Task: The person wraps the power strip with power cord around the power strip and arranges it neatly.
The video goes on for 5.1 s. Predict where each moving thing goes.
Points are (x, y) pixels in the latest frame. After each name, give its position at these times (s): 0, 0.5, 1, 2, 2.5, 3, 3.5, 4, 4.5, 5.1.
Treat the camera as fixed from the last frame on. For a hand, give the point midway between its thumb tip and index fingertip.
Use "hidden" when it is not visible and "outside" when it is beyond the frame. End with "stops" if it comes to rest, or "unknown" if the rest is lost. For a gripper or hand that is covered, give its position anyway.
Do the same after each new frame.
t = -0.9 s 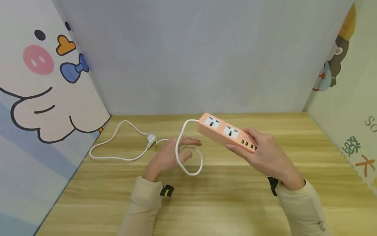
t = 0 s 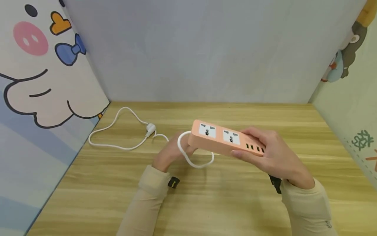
pink power strip with white cord: (227, 140) (217, 170) (212, 185) (214, 180) (214, 165) (216, 145) (227, 124) (238, 115) (244, 110) (249, 107)
left hand: (197, 142) (195, 131) (189, 125) (192, 121) (196, 125) (197, 128) (199, 138) (205, 148) (204, 158) (206, 155)
right hand: (228, 144) (218, 170) (215, 186) (218, 182) (218, 170) (219, 154) (227, 136) (235, 127) (241, 122) (246, 118)

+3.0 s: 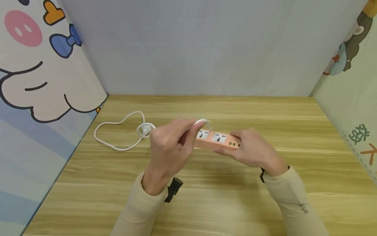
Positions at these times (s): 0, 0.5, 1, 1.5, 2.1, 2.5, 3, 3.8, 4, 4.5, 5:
pink power strip with white cord: (218, 141) (229, 120) (240, 111) (246, 106) (251, 102) (245, 111) (239, 120) (227, 144) (225, 150) (224, 156) (224, 157)
left hand: (199, 124) (202, 135) (208, 144) (206, 153) (208, 151) (206, 149) (203, 146) (195, 136) (197, 135) (194, 136) (194, 134)
right hand: (220, 149) (228, 131) (236, 123) (242, 117) (247, 114) (243, 120) (237, 129) (227, 149) (225, 155) (224, 161) (225, 161)

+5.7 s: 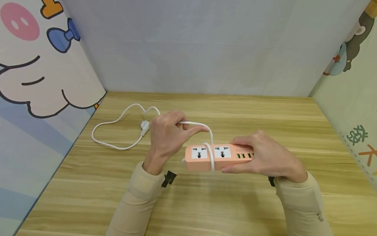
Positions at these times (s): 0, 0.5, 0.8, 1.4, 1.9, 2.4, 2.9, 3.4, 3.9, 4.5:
pink power strip with white cord: (221, 157) (220, 155) (222, 152) (226, 142) (231, 132) (231, 124) (230, 122) (230, 123) (232, 123) (231, 128)
left hand: (194, 131) (195, 131) (197, 132) (203, 136) (209, 136) (206, 141) (203, 140) (198, 143) (195, 144) (199, 138)
right hand: (223, 162) (222, 160) (223, 158) (228, 150) (230, 139) (230, 132) (228, 130) (228, 131) (232, 131) (230, 134)

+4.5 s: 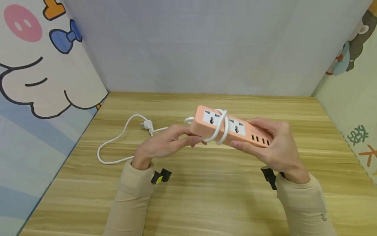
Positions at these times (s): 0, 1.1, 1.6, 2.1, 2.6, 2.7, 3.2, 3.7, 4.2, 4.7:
pink power strip with white cord: (232, 129) (228, 141) (226, 146) (225, 150) (224, 153) (223, 153) (222, 161) (222, 162) (217, 162) (216, 159)
left hand: (199, 139) (195, 135) (196, 134) (190, 132) (198, 133) (197, 134) (191, 137) (194, 137) (193, 138) (200, 142)
right hand: (231, 135) (226, 145) (225, 149) (224, 153) (223, 156) (222, 157) (221, 163) stops

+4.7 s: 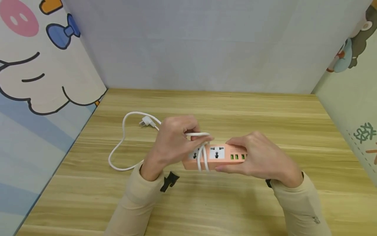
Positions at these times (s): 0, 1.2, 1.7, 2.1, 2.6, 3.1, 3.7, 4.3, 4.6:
pink power strip with white cord: (216, 157) (226, 128) (236, 116) (240, 114) (238, 118) (243, 116) (238, 123) (232, 134) (230, 140)
left hand: (200, 139) (199, 137) (205, 135) (207, 136) (206, 134) (205, 132) (202, 130) (190, 126) (189, 124)
right hand: (220, 162) (225, 136) (236, 125) (238, 121) (237, 125) (240, 124) (237, 128) (231, 138) (229, 144)

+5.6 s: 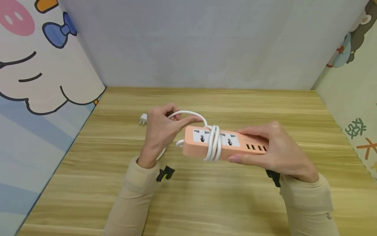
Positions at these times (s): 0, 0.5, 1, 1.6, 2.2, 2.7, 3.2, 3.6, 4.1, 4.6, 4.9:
pink power strip with white cord: (226, 144) (224, 143) (221, 144) (220, 135) (228, 113) (236, 106) (233, 114) (227, 125) (224, 137) (223, 144) (222, 149)
left hand: (186, 122) (186, 118) (187, 121) (190, 120) (202, 126) (222, 136) (217, 139) (214, 131) unknown
right hand: (225, 149) (224, 150) (220, 151) (220, 141) (228, 122) (233, 116) (231, 121) (227, 131) (223, 140) (223, 146) (222, 149)

